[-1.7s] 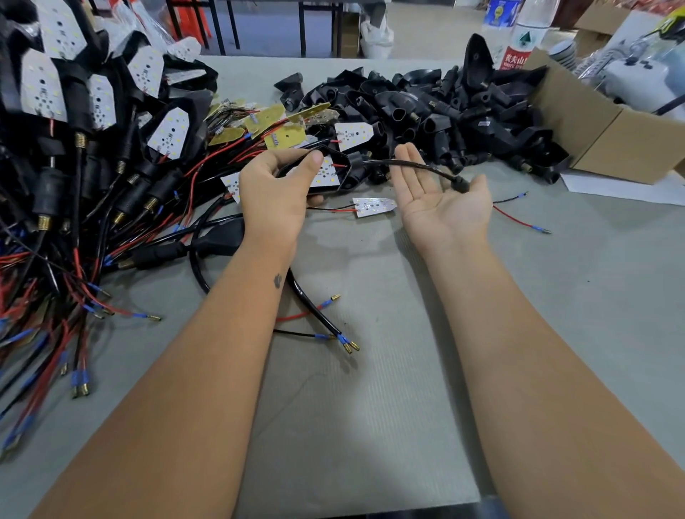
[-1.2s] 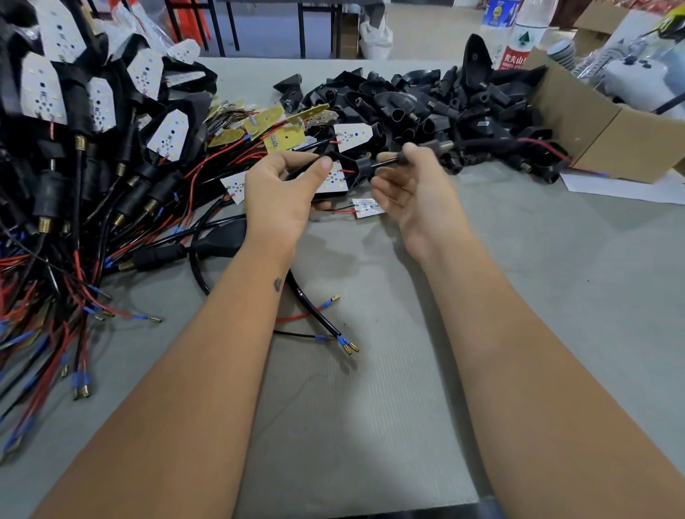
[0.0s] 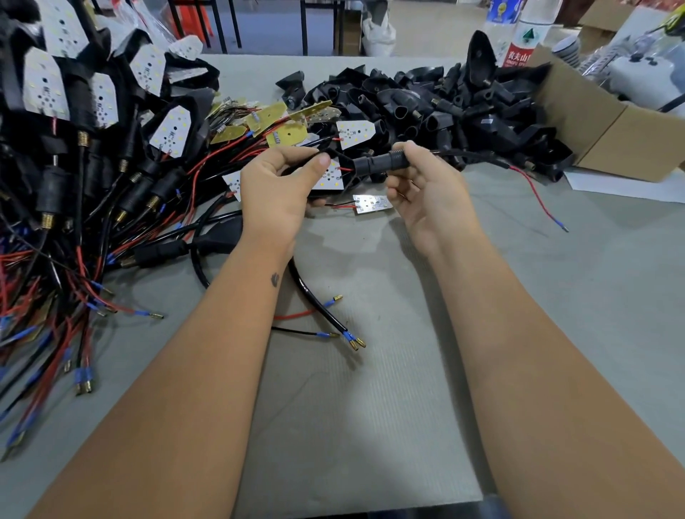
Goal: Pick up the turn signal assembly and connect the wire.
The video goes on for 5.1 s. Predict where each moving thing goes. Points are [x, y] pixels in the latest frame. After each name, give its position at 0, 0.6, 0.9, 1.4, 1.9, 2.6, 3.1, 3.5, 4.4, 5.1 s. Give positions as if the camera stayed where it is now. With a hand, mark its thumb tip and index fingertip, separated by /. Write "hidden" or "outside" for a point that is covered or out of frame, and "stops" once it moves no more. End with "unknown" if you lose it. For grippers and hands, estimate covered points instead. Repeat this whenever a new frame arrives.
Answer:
black turn signal assembly with wires: [372, 165] [370, 164] [350, 164] [161, 128] outside [5, 40] stops
white LED board with cable: [371, 203] [371, 203] [371, 203] [371, 203] [371, 203] [371, 203] [384, 200] [399, 206] [501, 190] [506, 187]
left hand: [326, 158]/[322, 155] [310, 145]/[305, 146] [270, 146]/[274, 141] [127, 73]/[127, 74] outside/[36, 35] [272, 164]/[299, 155] [268, 176]/[266, 161] [291, 175]/[299, 151] [316, 169]/[323, 177] [273, 137]/[265, 182]
right hand: [401, 148]/[392, 154] [420, 147]/[409, 163] [399, 149]/[387, 161] [216, 176]/[193, 178] [33, 147]/outside [318, 222]/[309, 210] [318, 213]/[295, 206] [310, 200]/[313, 197] [443, 161]/[446, 140] [412, 152]/[404, 155]

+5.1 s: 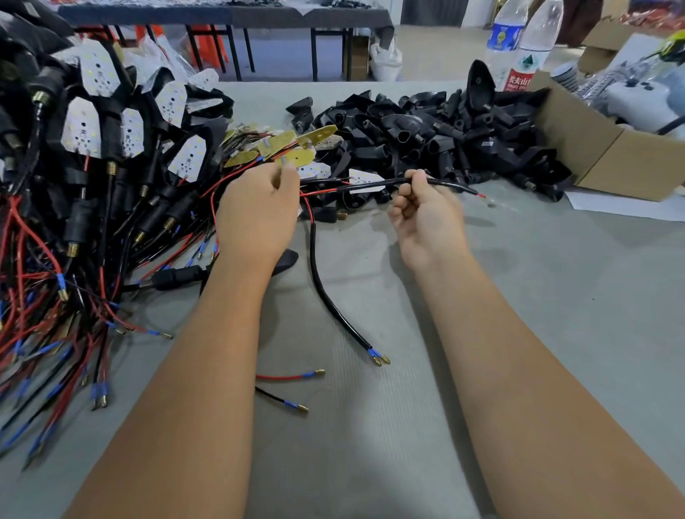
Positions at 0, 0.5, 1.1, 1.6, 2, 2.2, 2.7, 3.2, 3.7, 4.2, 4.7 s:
white LED board with cable: [503, 207] [509, 157] [543, 148] [571, 179] [594, 241] [613, 220] [605, 228] [557, 239] stops
black turn signal housing: hidden hidden hidden [367, 209] [379, 203] [383, 205] [386, 218] [372, 222] [356, 226] [352, 229] [358, 217]
left hand: [282, 162]/[274, 203] [377, 208]/[362, 216] [335, 205]/[341, 208] [362, 214]/[352, 149] [359, 222]/[353, 186] [353, 202]/[352, 183] [358, 211]/[364, 207] [359, 195]/[360, 201] [345, 184]/[351, 185] [350, 198]/[349, 204] [375, 231]/[365, 203]
right hand: [413, 173]/[405, 177] [387, 171]/[376, 184] [359, 184]/[354, 195] [414, 185]/[410, 188] [445, 169]/[428, 172] [446, 167]/[428, 177] [448, 178]/[432, 184] [424, 162]/[407, 171] [376, 178]/[369, 175] [374, 190]/[371, 193] [387, 190]/[382, 192]

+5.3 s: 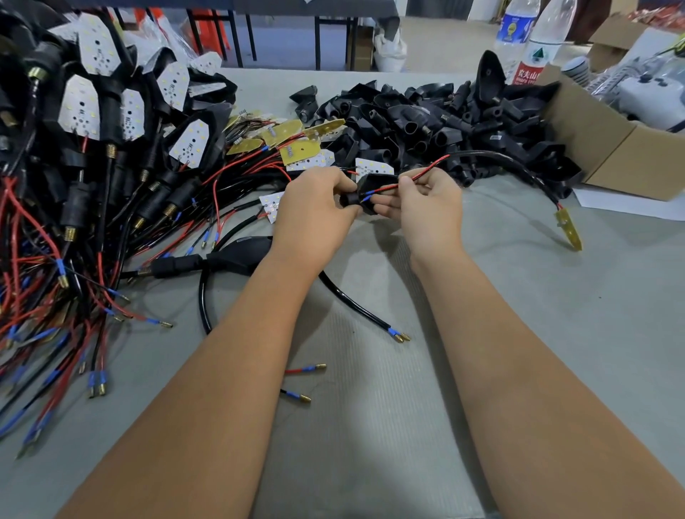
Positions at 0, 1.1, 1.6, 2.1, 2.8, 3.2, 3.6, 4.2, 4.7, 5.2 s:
white LED board with cable: [568, 228] [559, 229] [547, 237] [514, 221] [478, 199] [458, 185] [445, 177] [399, 177] [372, 189] [386, 276]
black turn signal housing: [374, 190] [373, 166] [358, 166] [359, 179] [364, 173] [345, 158] [337, 158] [356, 173] [376, 185] [388, 275]
left hand: [356, 208]/[355, 189] [359, 163]/[379, 160] [322, 154]/[348, 145] [328, 158]/[348, 168] [317, 155]/[341, 162] [296, 152]/[317, 156] [285, 153]/[308, 159] [313, 156]/[337, 164] [331, 158]/[358, 172] [396, 210]/[403, 224]
right hand: [408, 181]/[402, 181] [371, 172]/[370, 171] [380, 162]/[363, 175] [385, 170]/[381, 179] [399, 167]/[397, 175] [385, 176]/[389, 178] [455, 170]/[426, 161] [396, 173]/[393, 172] [375, 191]/[399, 177] [369, 179]/[349, 196]

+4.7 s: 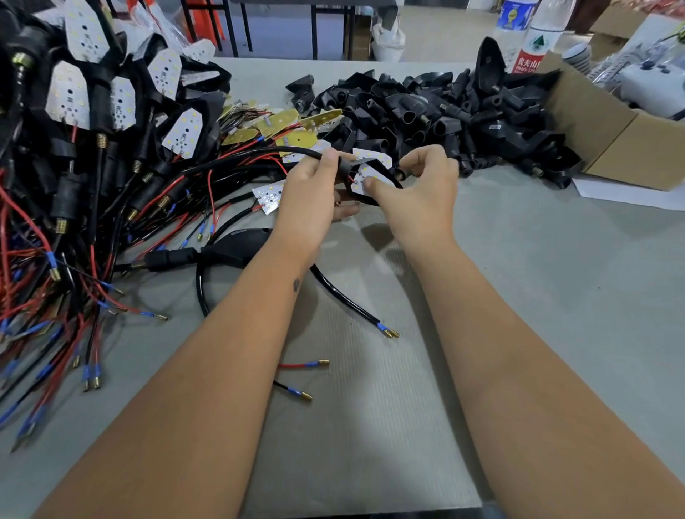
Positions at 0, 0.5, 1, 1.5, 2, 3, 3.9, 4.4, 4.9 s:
white LED board with cable: [369, 180] [383, 268] [419, 286] [434, 280] [427, 279] [417, 320] [423, 331] stops
black turn signal housing: [372, 175] [385, 267] [411, 278] [419, 274] [420, 286] [393, 320] [399, 330] stops
black stem with brass thread: hidden [410, 165] [410, 165] [410, 165] [410, 165] [390, 165] [395, 159] [384, 164] [373, 160]
left hand: [327, 148]/[355, 163] [393, 201]/[400, 215] [291, 137]/[325, 142] [255, 150]/[271, 132] [310, 145]/[316, 154] [341, 161]/[351, 173] [351, 172]/[357, 175] [355, 175]/[360, 176] [331, 174]/[352, 160]
right hand: [372, 182]/[396, 167] [365, 169]/[346, 187] [356, 181]/[348, 217] [355, 195]/[350, 220] [390, 204]/[391, 193] [384, 167]/[384, 161] [398, 154]/[386, 154] [384, 160]/[379, 163] [373, 169]/[375, 159]

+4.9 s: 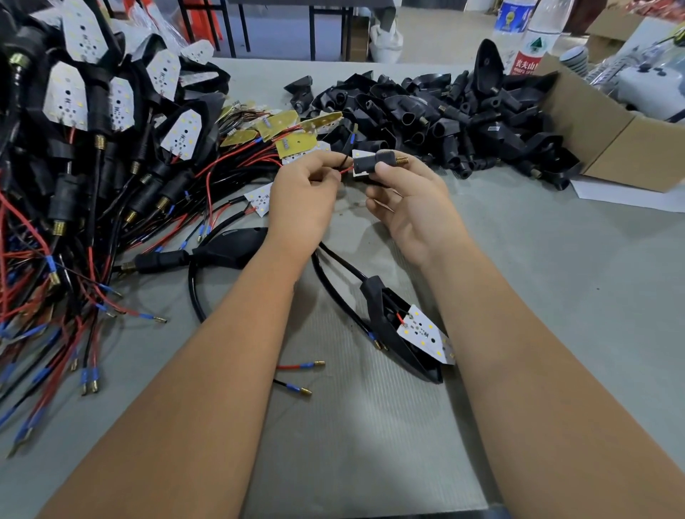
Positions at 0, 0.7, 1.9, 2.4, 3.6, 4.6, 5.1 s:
white LED board with cable: [425, 335] [425, 339] [432, 363] [431, 372] [445, 383] [440, 381] [438, 376]
black turn signal housing: [399, 332] [396, 337] [406, 362] [406, 368] [414, 374] stops
black stem with brass thread: [374, 162] [365, 170] [363, 172] [368, 184] [382, 174] [374, 169] [376, 169]
left hand: [331, 175]/[352, 161] [339, 189]/[346, 160] [343, 178]/[358, 174] [305, 151]/[316, 133] [343, 180]/[353, 179] [347, 178]/[353, 181] [340, 171]/[346, 169]
right hand: [373, 171]/[374, 161] [366, 177]/[368, 167] [378, 168]/[381, 158] [394, 178]/[394, 170] [406, 172]/[408, 163] [374, 174]/[374, 149] [378, 173]/[382, 159]

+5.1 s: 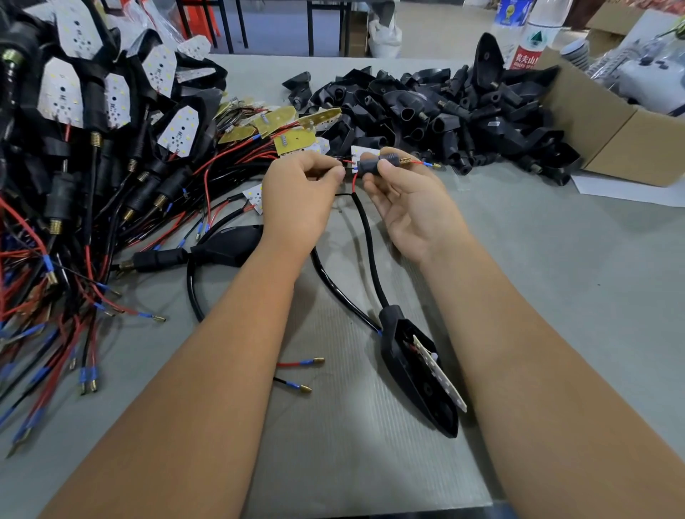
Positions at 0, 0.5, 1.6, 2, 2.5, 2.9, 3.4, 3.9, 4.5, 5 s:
white LED board with cable: [439, 372] [436, 374] [432, 373] [431, 361] [423, 325] [362, 318] [358, 323] [359, 324] [343, 279] [346, 245]
black turn signal housing: [417, 370] [419, 375] [419, 379] [418, 368] [415, 342] [355, 329] [350, 332] [352, 334] [336, 283] [334, 254]
black stem with brass thread: [376, 165] [379, 167] [388, 163] [381, 168] [401, 159] [392, 165] [391, 173] [382, 171] [373, 185] [366, 193]
left hand: [339, 167]/[346, 165] [333, 164]/[338, 165] [361, 187]/[365, 182] [354, 173]/[360, 170] [353, 181]/[368, 177] [354, 176]/[362, 171] [342, 160]/[346, 157] [368, 169]/[369, 191] [371, 179]/[373, 216] [369, 184]/[374, 216]
right hand: [377, 169]/[382, 155] [377, 168]/[381, 157] [391, 159]/[396, 155] [386, 162]/[386, 152] [412, 149]/[411, 149] [391, 153]/[393, 157] [377, 153]/[381, 168] [394, 153]/[371, 166] [448, 154]/[433, 148] [444, 160]/[447, 153]

